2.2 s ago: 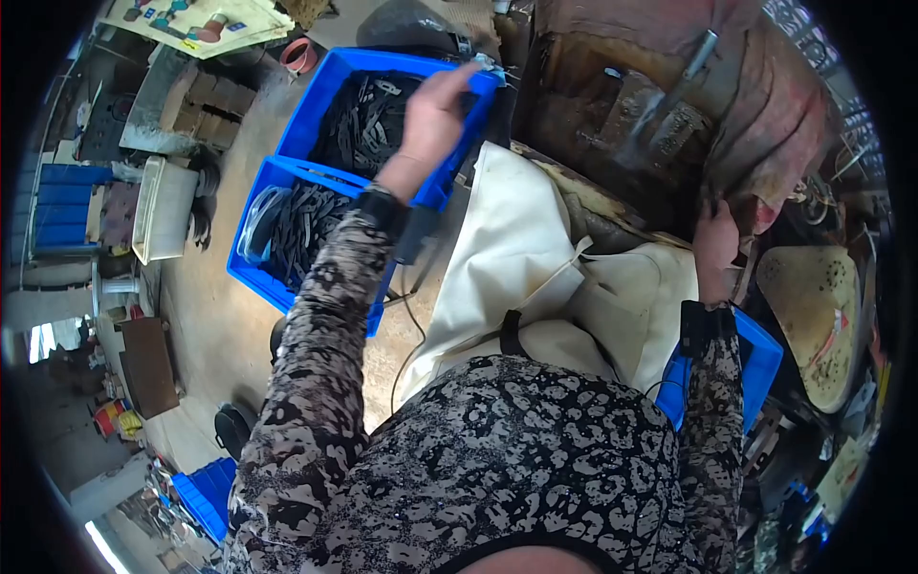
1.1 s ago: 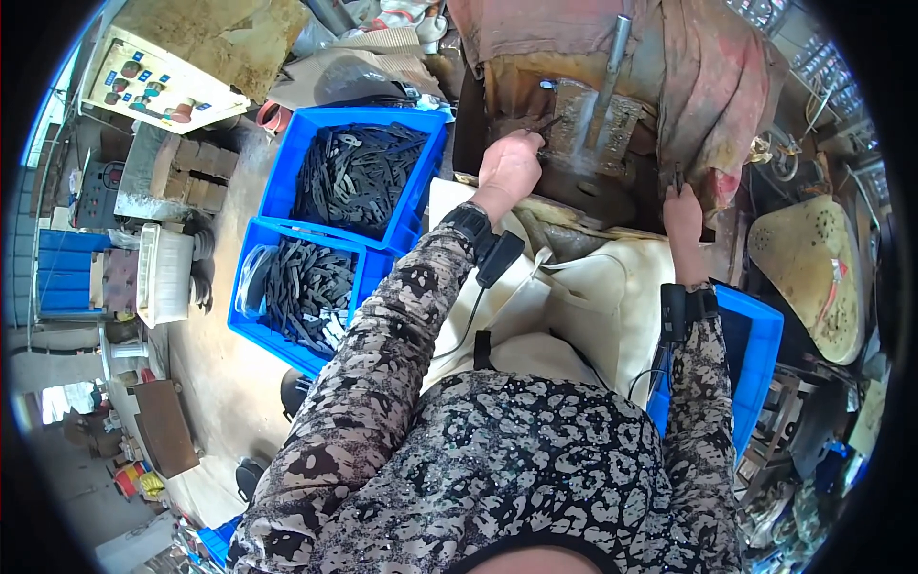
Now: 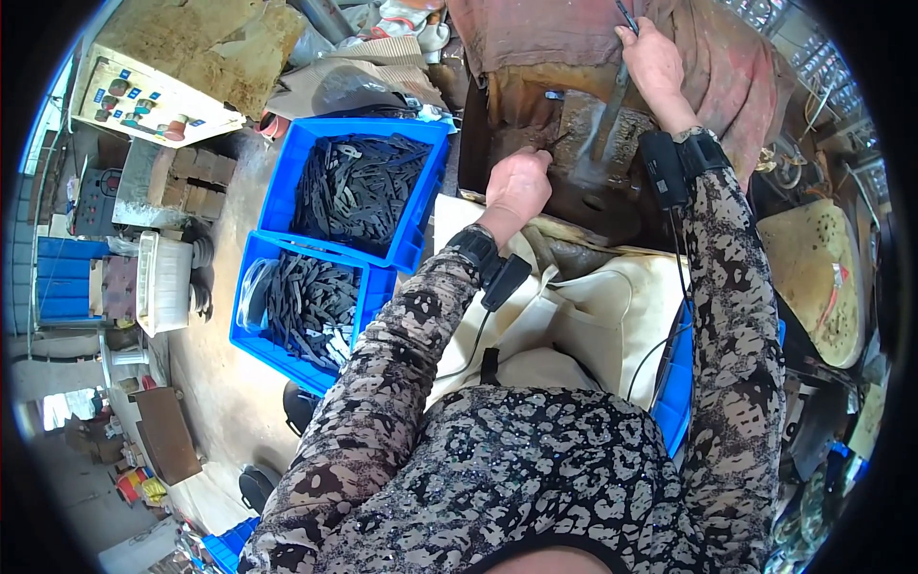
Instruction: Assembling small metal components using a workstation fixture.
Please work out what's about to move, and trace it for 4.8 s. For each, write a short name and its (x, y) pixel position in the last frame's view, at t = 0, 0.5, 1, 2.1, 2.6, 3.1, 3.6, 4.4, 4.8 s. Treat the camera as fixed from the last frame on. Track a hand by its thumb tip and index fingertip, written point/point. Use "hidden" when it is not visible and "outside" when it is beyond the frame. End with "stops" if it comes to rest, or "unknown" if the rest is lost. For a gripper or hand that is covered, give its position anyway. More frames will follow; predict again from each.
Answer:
hinged metal clamp plate with lever handle: (604, 131) (605, 131) (605, 130) hidden hidden (602, 128) (603, 130) (611, 137) (607, 188)
bundle of dark metal strips: (627, 19) (628, 20) (630, 20) hidden hidden (626, 19) (628, 20) (636, 39) (617, 264)

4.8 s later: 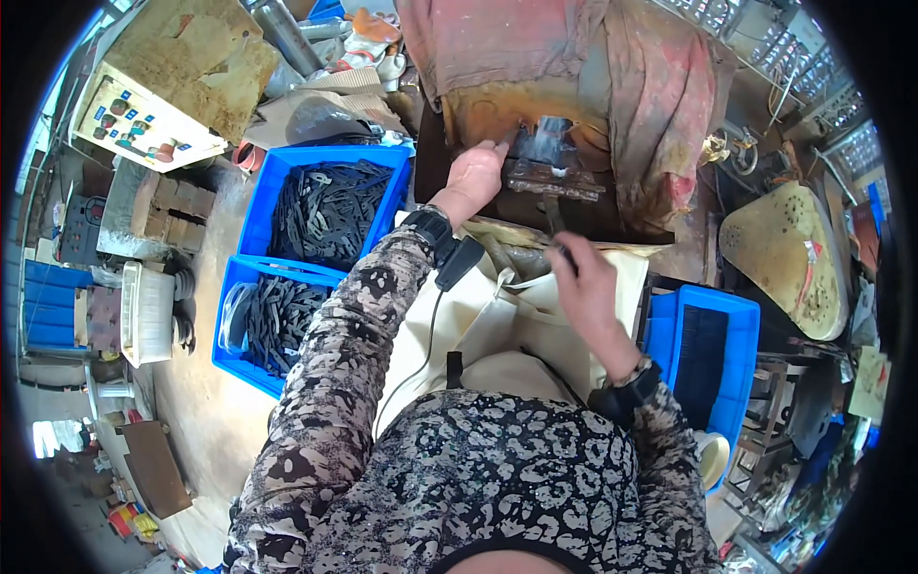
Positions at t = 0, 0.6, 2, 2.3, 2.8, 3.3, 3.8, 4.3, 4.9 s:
hinged metal clamp plate with lever handle: (552, 189) (554, 203) (550, 202) (553, 202) (553, 201) (549, 204) (543, 151) (548, 141) (540, 147)
bundle of dark metal strips: (565, 255) (568, 262) (555, 294) (555, 297) (548, 300) (550, 301) (581, 66) (586, 29) (590, 165)
dark flat metal strip: (511, 139) (509, 151) (520, 157) (534, 177) (542, 178) (544, 184) hidden hidden hidden
left hand: (492, 164)/(503, 148) (494, 184)/(495, 186) (494, 166)/(512, 154) (500, 178)/(528, 172) (504, 177)/(531, 173) (496, 176)/(522, 170) (479, 177)/(486, 167) (483, 183)/(485, 181) (490, 183)/(491, 183)
right hand: (553, 252)/(560, 238) (552, 275)/(554, 270) (535, 306)/(546, 277) (535, 307)/(544, 282) (537, 308)/(543, 285) (545, 301)/(546, 282) (562, 74)/(578, 69) (565, 41)/(578, 38) (579, 171)/(576, 162)

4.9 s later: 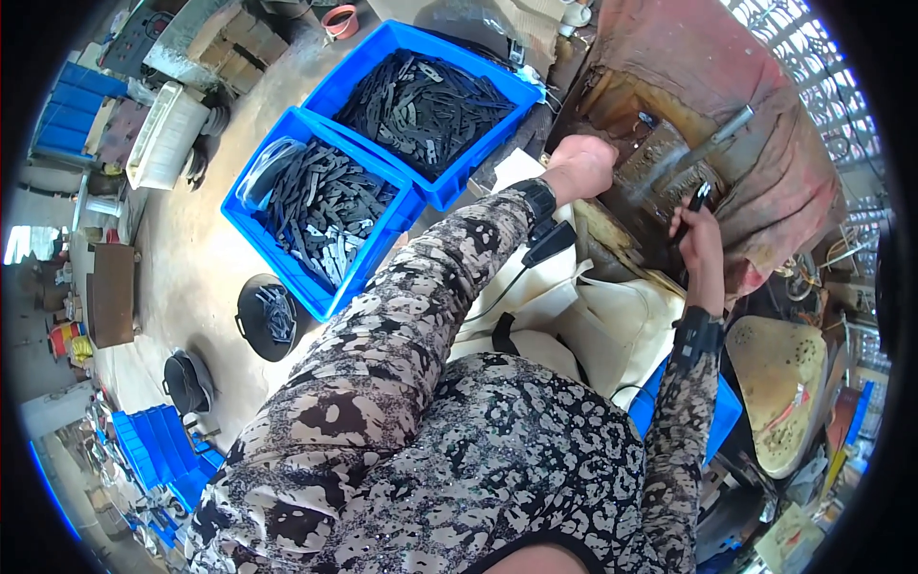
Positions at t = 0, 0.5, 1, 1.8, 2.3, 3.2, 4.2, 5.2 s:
bundle of dark metal strips: (693, 210) (670, 227) (668, 224) (671, 213) (690, 211) stops
dark flat metal strip: hidden hidden hidden hidden hidden hidden (418, 128) (543, 127)
dark flat metal strip: (628, 151) (625, 149) (622, 147) (487, 124) (334, 181) hidden hidden hidden
left hand: (605, 169)/(603, 169) (600, 173)/(600, 171) (604, 163)/(602, 163) (485, 133)/(501, 123) (337, 185)/(340, 178) (432, 132)/(427, 131) (417, 118)/(419, 111) (603, 131)/(632, 110)
right hand: (681, 208)/(681, 199) (662, 237)/(660, 234) (661, 233)/(657, 228) (664, 225)/(660, 229) (682, 218)/(678, 218) (686, 224)/(682, 233) (671, 225)/(671, 213) (678, 224)/(684, 222)

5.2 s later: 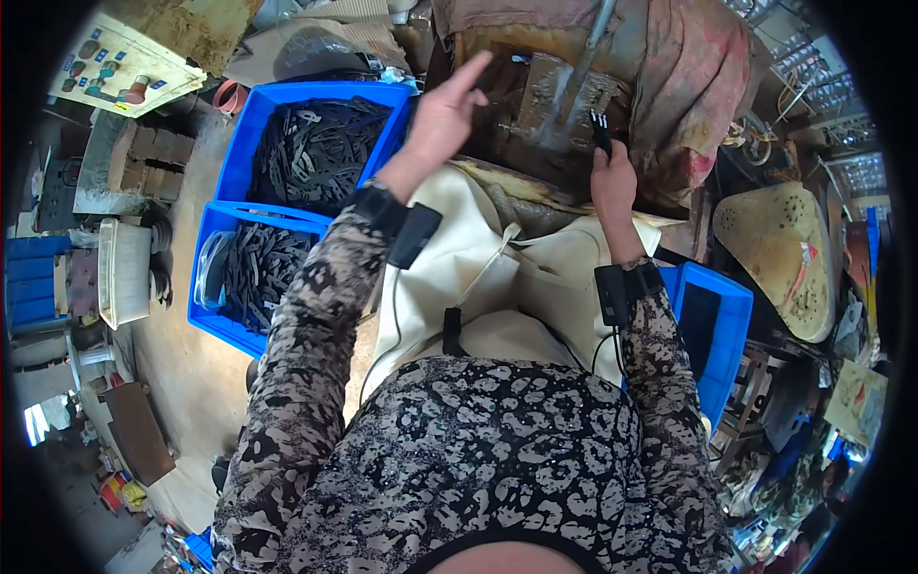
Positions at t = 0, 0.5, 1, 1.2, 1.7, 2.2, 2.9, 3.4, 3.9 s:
bundle of dark metal strips: (601, 133) (644, 77) outside stops
dark flat metal strip: (419, 123) (495, 94) (506, 92) (506, 91) (505, 92) (504, 92) (500, 97) (502, 95) hidden
left hand: (468, 99)/(485, 64) (479, 122)/(496, 109) (487, 121)/(503, 107) stops
right hand: (597, 149)/(604, 144) (620, 86)/(621, 92) outside stops

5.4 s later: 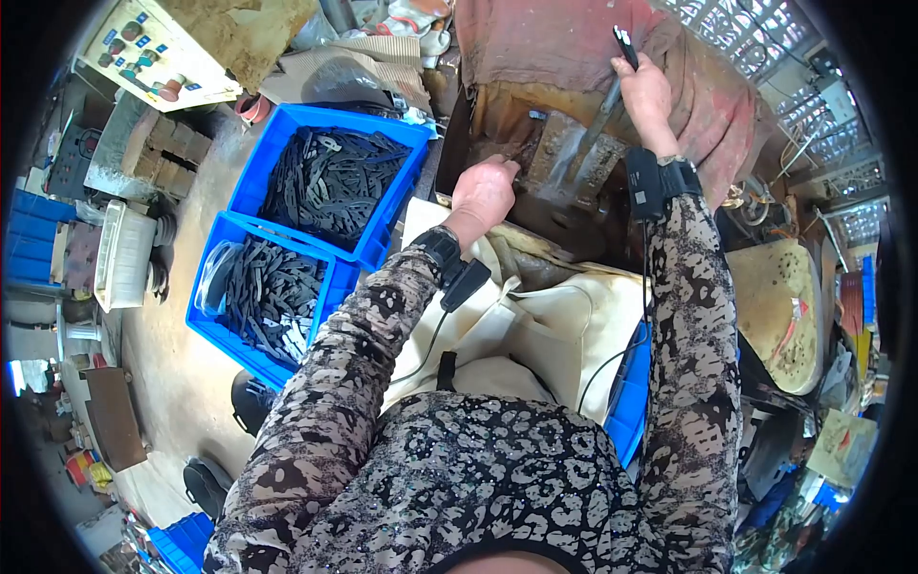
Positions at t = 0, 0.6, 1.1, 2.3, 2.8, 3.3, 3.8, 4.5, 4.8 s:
hinged metal clamp plate with lever handle: (581, 152) (572, 212) (569, 221) (565, 229) (561, 221) (565, 220) (562, 208) (576, 160) (566, 154)
bundle of dark metal strips: (627, 49) (578, 293) (570, 290) (616, 225) (552, 314) (549, 315) (570, 289) (630, 65) (623, 58)
dark flat metal strip: (518, 152) (536, 148) (533, 153) (549, 171) (545, 188) (555, 193) hidden hidden hidden
left hand: (503, 184)/(513, 174) (507, 171)/(521, 154) (505, 187)/(506, 188) (530, 230)/(549, 191) (515, 184)/(532, 181) (517, 189)/(539, 190) (508, 177)/(532, 164) (500, 181)/(503, 167) (494, 183)/(495, 173)
right hand: (615, 59)/(628, 61) (564, 289)/(573, 277) (556, 306)/(556, 295) (614, 226)/(611, 215) (536, 323)/(543, 298) (542, 322)/(548, 299) (555, 286)/(567, 263) (607, 71)/(613, 72) (599, 61)/(606, 63)

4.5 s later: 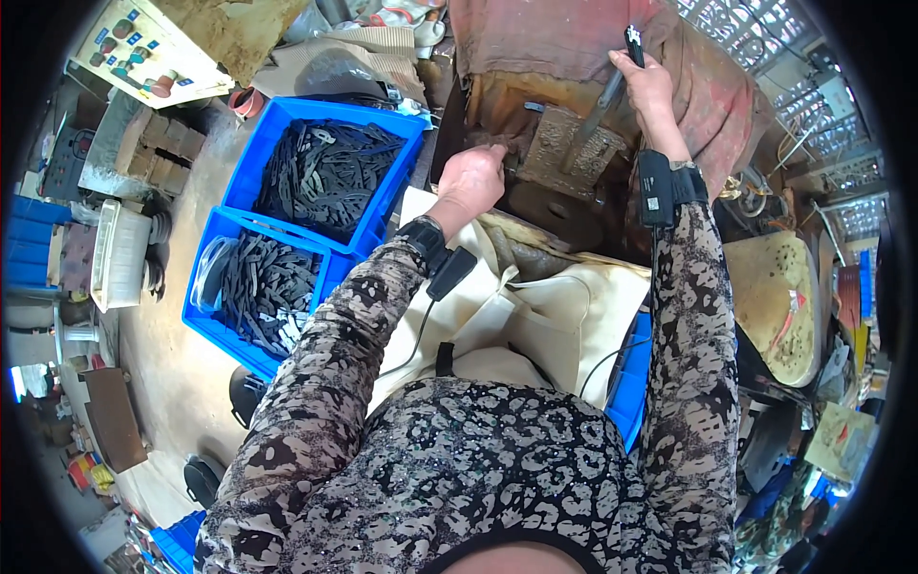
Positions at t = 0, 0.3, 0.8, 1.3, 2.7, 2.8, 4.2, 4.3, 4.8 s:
bundle of dark metal strips: (634, 47) (626, 40) hidden hidden (633, 206) (634, 206) (616, 205) stops
dark flat metal strip: hidden hidden hidden hidden hidden hidden (300, 224) (299, 218) (448, 142)
left hand: (499, 166)/(502, 152) (493, 168)/(494, 158) (512, 162)/(508, 159) (503, 180)/(504, 174) (294, 274)/(292, 266) (291, 269)/(289, 262) (301, 242)/(304, 239) (298, 234)/(303, 230) (427, 156)/(451, 139)
right hand: (611, 53)/(616, 55) (602, 43)/(608, 46) (657, 160)/(666, 151) (632, 208)/(640, 197) (626, 214)/(638, 209) (623, 212)/(635, 208) (607, 210)/(618, 213) (610, 212)/(620, 213) (608, 219)/(603, 207)

